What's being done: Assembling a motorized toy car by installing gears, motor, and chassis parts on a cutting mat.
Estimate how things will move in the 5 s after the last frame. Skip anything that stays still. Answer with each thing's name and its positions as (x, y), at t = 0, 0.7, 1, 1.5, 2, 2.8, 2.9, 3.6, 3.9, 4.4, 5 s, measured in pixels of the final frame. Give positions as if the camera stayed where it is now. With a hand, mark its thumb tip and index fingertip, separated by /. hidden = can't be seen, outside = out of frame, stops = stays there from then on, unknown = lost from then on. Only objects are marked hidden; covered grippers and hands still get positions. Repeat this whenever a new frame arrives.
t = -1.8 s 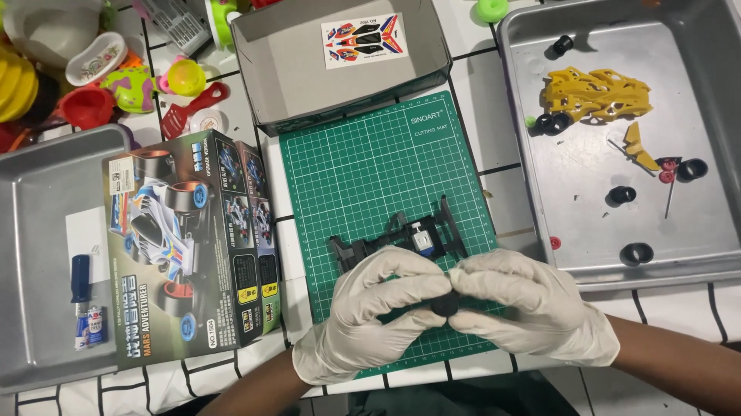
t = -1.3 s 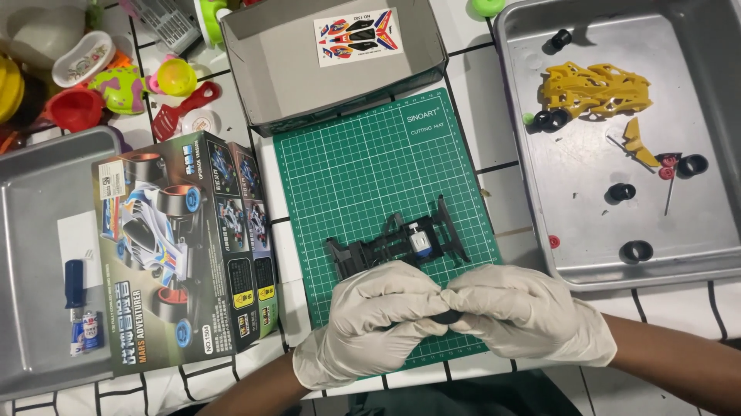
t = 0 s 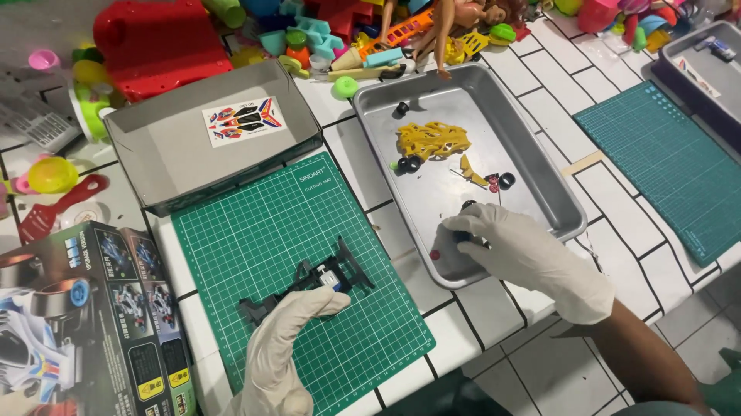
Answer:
black wheel hub: (468, 206) (471, 206) (473, 210) (470, 196) (338, 299) (343, 300) (344, 301) (350, 301) (350, 301) (356, 310) (350, 290)
black rubber tire: (506, 180) (485, 202) (475, 209) (471, 194) (355, 294) (352, 298) (352, 299) (355, 300) (354, 300) (358, 310) (352, 290)
left hand: (295, 404)/(323, 290) (305, 401)/(332, 304) (313, 399)/(340, 309) (315, 394)/(346, 315) (346, 299)/(341, 281) (350, 307)/(328, 285) (352, 307)/(331, 288) (354, 314)/(332, 289) (349, 304)/(333, 287) (350, 311)/(331, 293) (358, 316)/(330, 281)
right hand: (464, 246)/(446, 234) (490, 213)/(471, 196) (482, 221)/(464, 202) (475, 209)/(459, 188) (363, 297)/(334, 278) (363, 310)/(348, 282) (362, 314)/(350, 282) (366, 311)/(351, 282) (365, 313)/(350, 284) (386, 334)/(359, 301) (357, 308)/(357, 277)

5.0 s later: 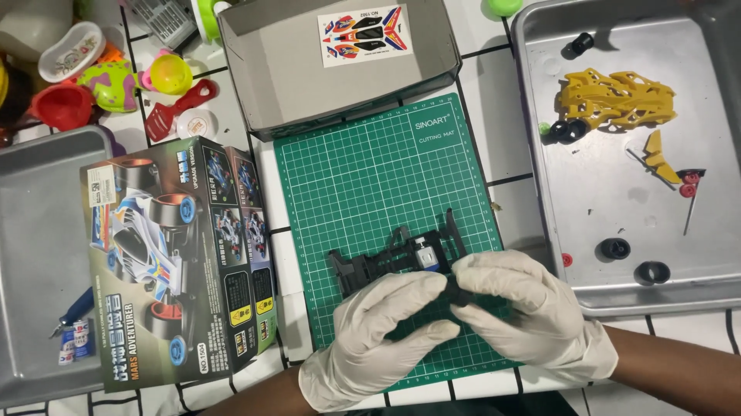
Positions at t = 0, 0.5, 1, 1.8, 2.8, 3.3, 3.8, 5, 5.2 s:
black wheel hub: (455, 291) (451, 315) (453, 332) hidden (396, 308) (389, 272) (384, 257) (387, 284) (386, 285)
black rubber tire: (457, 291) (451, 315) (453, 332) hidden (396, 308) (389, 272) (384, 257) (387, 284) (386, 285)
thin metal axle: (689, 215) (689, 215) (689, 215) (689, 215) (691, 205) outside outside (429, 284) (424, 287)
left hand: (458, 324)/(437, 280) (459, 326)/(436, 286) (460, 337)/(444, 327) (412, 339)/(402, 289) (398, 303)/(410, 274) (386, 276)/(405, 244) (369, 254)/(396, 225) (386, 291)/(405, 254) (390, 293)/(399, 253)
right hand: (453, 305)/(465, 274) (451, 319)/(436, 291) (456, 342)/(454, 314) (442, 343)/(446, 332) (692, 225)/(702, 218) unknown

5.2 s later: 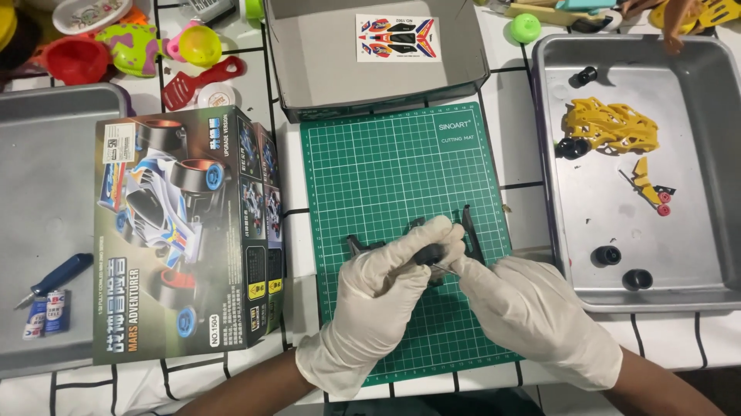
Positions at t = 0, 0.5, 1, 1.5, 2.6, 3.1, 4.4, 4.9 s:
black wheel hub: (428, 254) (436, 264) (448, 277) (477, 292) hidden hidden (464, 284) (464, 284)
black rubber tire: (428, 254) (436, 264) (448, 277) (477, 292) hidden hidden (464, 284) (464, 284)
thin metal axle: (446, 269) (449, 276) (454, 277) hidden (472, 284) (466, 279) (459, 262) (459, 262)
left hand: (431, 262)/(444, 225) (427, 264)/(432, 234) (445, 280)/(442, 249) (464, 298)/(471, 268) (455, 272)/(430, 213) (454, 277)/(428, 216) (481, 313)/(442, 221) (481, 312)/(443, 240)
right hand: (477, 268)/(463, 263) (469, 283)/(465, 270) (477, 277)/(459, 267) (482, 315)/(500, 282) (485, 327)/(473, 319) (482, 306)/(465, 294) (574, 153)/(572, 159) (572, 152)/(558, 145)

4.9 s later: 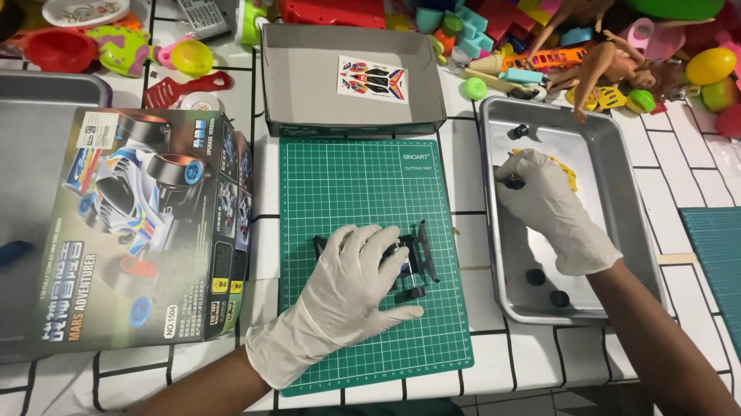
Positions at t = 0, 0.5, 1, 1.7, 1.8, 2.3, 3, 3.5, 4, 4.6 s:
left hand: (428, 315)/(399, 250) (430, 311)/(396, 242) (384, 283)/(379, 217) (374, 290)/(377, 222) (374, 289)/(377, 221) (372, 288)/(378, 222) (376, 282)/(406, 227) (380, 285)/(411, 230) (379, 288)/(409, 232) (407, 297)/(405, 236)
right hand: (507, 190)/(496, 184) (516, 182)/(506, 178) (414, 237)/(405, 226) (417, 231)/(401, 232) (408, 235)/(401, 233) (421, 235)/(410, 230) (424, 307)/(422, 284) (422, 306)/(422, 285) (421, 309)/(421, 288) (414, 306)/(426, 290)

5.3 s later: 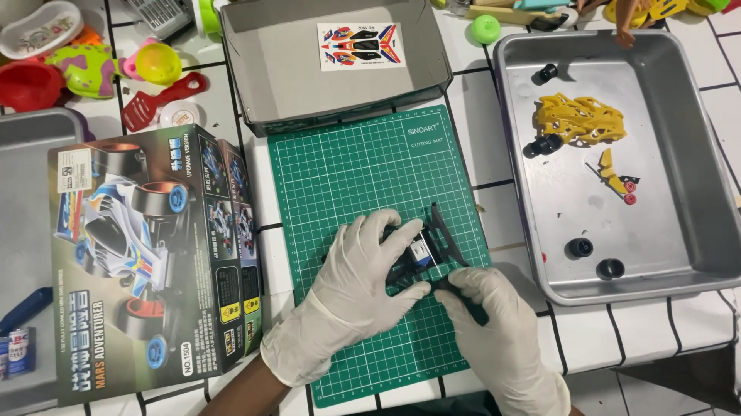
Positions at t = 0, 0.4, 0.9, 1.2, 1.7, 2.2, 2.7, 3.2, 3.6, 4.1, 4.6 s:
black toy car chassis with motor: (398, 257) (398, 256) (398, 255) (398, 255) (391, 257) (392, 257) (394, 269) (389, 266) (388, 265) (406, 280) (401, 278)
black wheel with tire: (579, 247) (579, 247) (579, 247) (579, 247) (579, 247) (579, 247) (579, 247) (579, 247) (582, 245) (500, 245) (440, 248)
black wheel hub: (442, 284) (443, 283) (442, 282) (441, 282) (420, 307) (422, 306) (424, 299) (422, 301) (421, 300) (422, 318) (426, 309)
black rubber tire: (442, 284) (443, 283) (442, 282) (441, 282) (420, 307) (422, 306) (424, 299) (422, 301) (421, 300) (422, 318) (426, 309)
thin metal axle: (432, 258) (432, 257) (431, 255) (431, 255) (420, 277) (423, 275) (424, 271) (426, 269) (422, 271) hidden hidden
small green gear: hidden hidden hidden hidden hidden hidden hidden (425, 250) (422, 253) (438, 274) (439, 270)
left hand: (427, 289)/(417, 223) (428, 287)/(414, 227) (429, 287)/(414, 230) (425, 287)/(413, 224) (422, 327)/(422, 229) (428, 320)/(427, 236) (429, 309)/(420, 262) (432, 324)/(411, 230) (419, 306)/(413, 241) (426, 309)/(424, 255) (431, 303)/(427, 252)
right hand: (440, 299)/(456, 278) (438, 295)/(461, 276) (438, 291)/(456, 286) (433, 293)/(455, 286) (431, 322)/(453, 229) (428, 317)/(431, 236) (421, 311)/(433, 240) (546, 280)/(546, 248) (584, 246)/(585, 235) (497, 263)/(503, 244) (449, 252)/(443, 241)

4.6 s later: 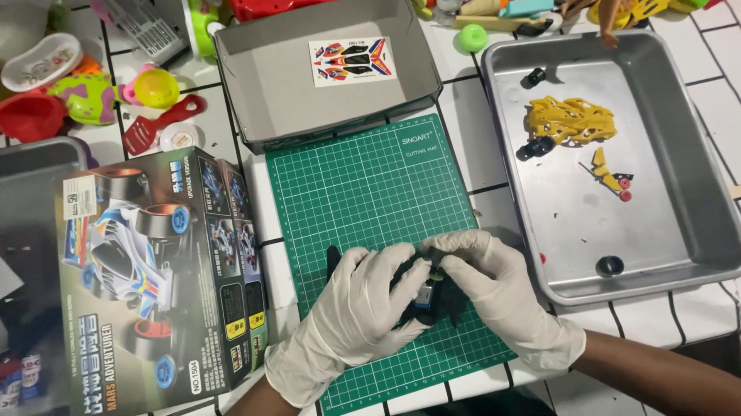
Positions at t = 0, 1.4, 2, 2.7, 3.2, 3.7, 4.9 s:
black toy car chassis with motor: (401, 287) (399, 281) (399, 284) (401, 272) (402, 283) (404, 285) (398, 257)
black wheel with tire: (437, 255) (430, 252) (428, 260) (428, 239) (425, 248) (428, 253) (419, 225)
black wheel hub: (425, 318) (421, 312) (427, 316) (427, 300) (428, 310) (429, 313) (433, 282)
black rubber tire: (425, 318) (421, 312) (427, 316) (427, 300) (428, 310) (429, 313) (433, 282)
thin metal axle: hidden hidden hidden (431, 271) (431, 281) (430, 285) (426, 254)
small green gear: (437, 277) (431, 270) (427, 276) (430, 252) (430, 264) (431, 267) (422, 236)
left hand: (431, 311)/(423, 260) (427, 302)/(418, 255) (432, 302)/(417, 262) (412, 299)/(416, 240) (413, 307)/(415, 256) (417, 308)/(417, 259) (418, 287)/(400, 233)
right hand: (445, 259)/(438, 249) (441, 258)/(434, 247) (426, 288)/(422, 254) (423, 311)/(432, 221) (416, 311)/(427, 235) (420, 313)/(427, 237) (618, 180)/(613, 165)

